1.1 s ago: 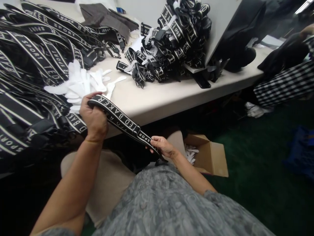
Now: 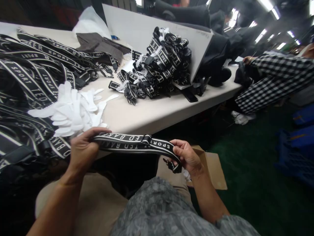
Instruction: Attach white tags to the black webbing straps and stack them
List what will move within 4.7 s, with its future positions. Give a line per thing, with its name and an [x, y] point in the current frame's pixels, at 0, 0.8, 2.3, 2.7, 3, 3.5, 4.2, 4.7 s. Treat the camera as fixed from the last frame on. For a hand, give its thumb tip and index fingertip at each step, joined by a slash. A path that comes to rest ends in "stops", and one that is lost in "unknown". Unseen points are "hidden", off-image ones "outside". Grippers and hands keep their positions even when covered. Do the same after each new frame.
black lettered webbing strap: [135, 142] [131, 151] [134, 134] [126, 130] [74, 127] [97, 126] [98, 128] [131, 134]
white plastic tag: [111, 98] [111, 98] [111, 98] [111, 98] [111, 98] [106, 100] [127, 133] [147, 145]
left hand: [101, 142]/[109, 132] [128, 135]/[129, 131] [131, 138]/[137, 137] [122, 139]/[129, 138] [77, 128]/[88, 125] [94, 132]/[106, 131] [95, 132]/[107, 134] [132, 139]/[137, 138]
right hand: [173, 148]/[167, 145] [136, 141]/[137, 140] [139, 143]/[139, 139] [127, 152]/[131, 141] [110, 116]/[109, 117] [104, 100]/[105, 101] [114, 126]/[118, 127] [143, 142]/[142, 135]

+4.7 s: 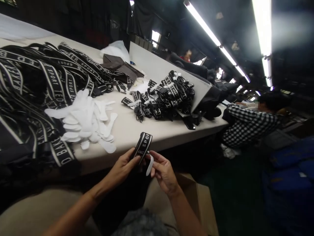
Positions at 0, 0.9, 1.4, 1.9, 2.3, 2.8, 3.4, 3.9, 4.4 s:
black lettered webbing strap: [141, 151] [144, 161] [146, 155] [148, 163] [142, 158] [143, 164] [153, 206] [147, 212] [145, 213]
white plastic tag: [150, 165] [140, 162] [144, 158] [148, 169] [143, 165] [142, 168] [152, 191] [148, 196] [147, 198]
left hand: [143, 156]/[144, 155] [143, 167]/[144, 171] [141, 162]/[145, 159] [146, 167]/[150, 162] [142, 161]/[141, 166] [145, 170]/[145, 175] [154, 195]/[153, 196] [150, 192]/[148, 197] [146, 194]/[146, 198]
right hand: [151, 161]/[149, 153] [143, 173]/[142, 171] [146, 157]/[145, 160] [142, 168]/[143, 163] [144, 167]/[142, 163] [142, 172]/[140, 168] [152, 191]/[155, 195] [148, 197]/[150, 201] [148, 196]/[148, 202]

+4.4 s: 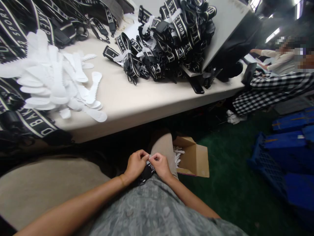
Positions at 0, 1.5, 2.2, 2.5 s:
black lettered webbing strap: [148, 169] [149, 163] [148, 151] [149, 143]
white plastic tag: [149, 159] [149, 156] [149, 143] [148, 137]
left hand: [148, 156]/[148, 159] [149, 151]/[148, 155] [150, 137]/[145, 144] [146, 132]/[144, 138]
right hand: [149, 157]/[150, 162] [151, 152]/[152, 159] [154, 143]/[155, 148] [153, 141]/[148, 141]

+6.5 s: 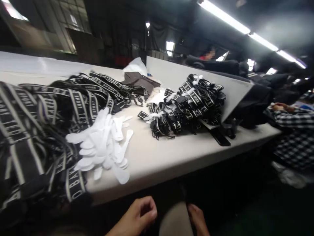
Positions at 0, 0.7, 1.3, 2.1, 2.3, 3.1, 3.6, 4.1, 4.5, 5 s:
black lettered webbing strap: hidden hidden [52, 86] [109, 173] hidden [176, 202] [180, 207] [176, 201] [182, 213] [197, 202]
left hand: [160, 212]/[153, 218] outside [116, 170]/[125, 171] [118, 187]/[124, 187] outside/[154, 191] [167, 181]/[173, 181] [163, 186]/[172, 177] [163, 181]/[169, 171] [167, 202]/[173, 198] [175, 199]/[177, 195]
right hand: [187, 203]/[187, 204] [136, 152]/[138, 145] [41, 84]/[51, 86] unknown

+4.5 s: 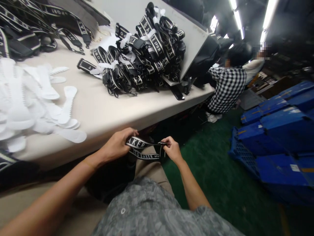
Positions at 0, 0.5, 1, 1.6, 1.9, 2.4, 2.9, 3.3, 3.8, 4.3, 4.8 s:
black lettered webbing strap: [145, 148] [155, 137] [125, 138] [103, 146] [94, 139] [91, 134] [93, 131] [77, 146] [99, 134] [118, 132] [140, 142]
left hand: [131, 144]/[137, 140] [137, 140]/[139, 137] [113, 119]/[116, 115] [86, 114]/[81, 104] [48, 113]/[60, 97] [42, 109]/[43, 90] [54, 108]/[57, 95] [7, 101]/[0, 87] [47, 108]/[48, 102] [70, 121]/[81, 108] [138, 148]/[141, 127]
right hand: [162, 145]/[164, 143] [171, 140]/[174, 137] [140, 156]/[139, 154] [126, 158]/[127, 161] [128, 154]/[127, 158] [129, 148]/[130, 152] [130, 149]/[140, 150] [131, 170]/[131, 168] [144, 150]/[150, 149] [163, 148]/[161, 148] [146, 141]/[135, 134]

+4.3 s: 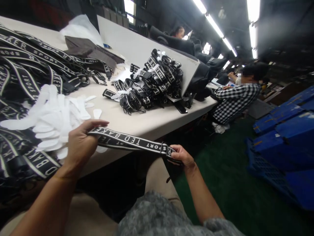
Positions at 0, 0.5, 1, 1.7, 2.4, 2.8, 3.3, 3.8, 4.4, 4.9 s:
black lettered webbing strap: [133, 142] [151, 149] [127, 144] [145, 137] [135, 133] [101, 119] [112, 123] [119, 126] [110, 123] [113, 124]
white plastic tag: [89, 98] [89, 98] [89, 98] [89, 98] [89, 98] [89, 98] [89, 98] [91, 102] [103, 75] [131, 133]
left hand: [101, 134]/[108, 125] [150, 154]/[151, 137] [125, 134]/[134, 133] [141, 143]/[140, 131] [132, 146]/[137, 139] [90, 131]/[108, 129] [104, 140]/[113, 130] [108, 140]/[120, 133] [98, 132]/[114, 131] [114, 125]/[123, 122]
right hand: [171, 155]/[169, 156] [157, 145]/[148, 142] [127, 145]/[129, 143] [141, 135]/[140, 134] [131, 128]/[132, 129] [102, 90]/[103, 90] [75, 95]/[77, 96] [90, 102]/[90, 101] [104, 69]/[110, 73] [136, 130]/[141, 134]

